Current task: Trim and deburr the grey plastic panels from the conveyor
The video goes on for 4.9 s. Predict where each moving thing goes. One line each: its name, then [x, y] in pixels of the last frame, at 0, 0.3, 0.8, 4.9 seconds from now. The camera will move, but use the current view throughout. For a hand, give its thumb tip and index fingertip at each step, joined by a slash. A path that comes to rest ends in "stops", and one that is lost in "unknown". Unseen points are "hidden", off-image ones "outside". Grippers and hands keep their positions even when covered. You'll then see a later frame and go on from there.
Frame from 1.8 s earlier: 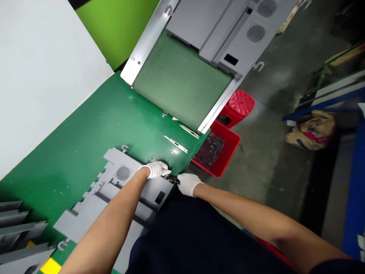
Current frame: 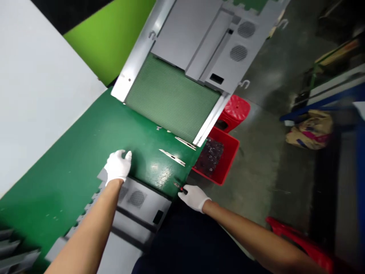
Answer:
black and red side cutters: [181, 189] [152, 181] [129, 176] hidden
left hand: [133, 151]/[128, 151] [125, 161]/[121, 169] [125, 161]/[117, 170] unknown
right hand: [179, 192]/[184, 196] [146, 184]/[156, 187] [122, 178]/[135, 181] unknown

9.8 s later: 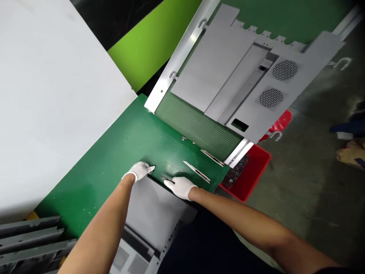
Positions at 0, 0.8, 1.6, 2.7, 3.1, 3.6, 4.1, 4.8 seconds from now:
grey plastic panel: [145, 225] [143, 231] [143, 231] [136, 231] [138, 227] [118, 268] outside hidden
black and red side cutters: [168, 180] [153, 179] [154, 176] [166, 176] [193, 191] [181, 191] stops
cream-handled deburring knife: [197, 172] [197, 172] [197, 172] [197, 172] [197, 172] [195, 169] [189, 199] outside
small grey plastic hook sprue: [152, 168] [150, 170] [149, 169] [203, 176] [229, 180] hidden hidden hidden
left hand: [156, 167]/[150, 174] [153, 167]/[149, 175] [152, 166]/[149, 172] [142, 158]/[143, 164] [185, 167]/[182, 162] unknown
right hand: [165, 181]/[173, 188] [149, 182]/[161, 184] [149, 180]/[161, 181] [163, 176]/[172, 184] [193, 193]/[198, 203] [183, 181]/[189, 175] unknown

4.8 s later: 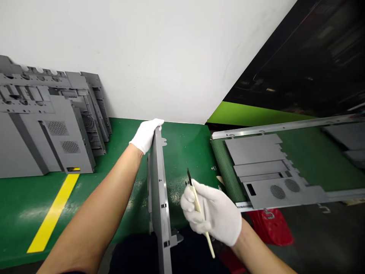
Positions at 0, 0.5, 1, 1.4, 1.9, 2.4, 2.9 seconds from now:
grey plastic panel: [159, 198] [146, 202] [142, 201] [138, 202] [138, 202] [140, 203] [139, 197]
cream-handled deburring knife: [200, 212] [172, 210] [174, 234] [173, 237] [173, 242] [174, 196] [175, 159]
left hand: [164, 121]/[158, 129] [159, 122]/[153, 131] [156, 122]/[150, 131] stops
right hand: [193, 182]/[193, 200] [169, 213]/[185, 231] [170, 236]/[182, 251] [168, 239]/[182, 250] [167, 238]/[183, 252] unknown

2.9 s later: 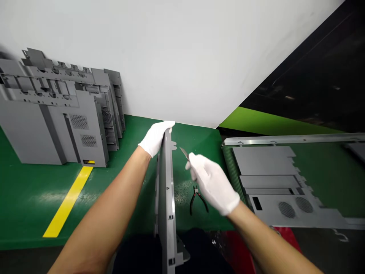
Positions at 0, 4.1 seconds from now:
cream-handled deburring knife: [191, 163] [207, 168]
left hand: [175, 122]/[168, 132] [177, 120]/[170, 124]
right hand: [189, 159]/[189, 175] [207, 152]/[195, 165]

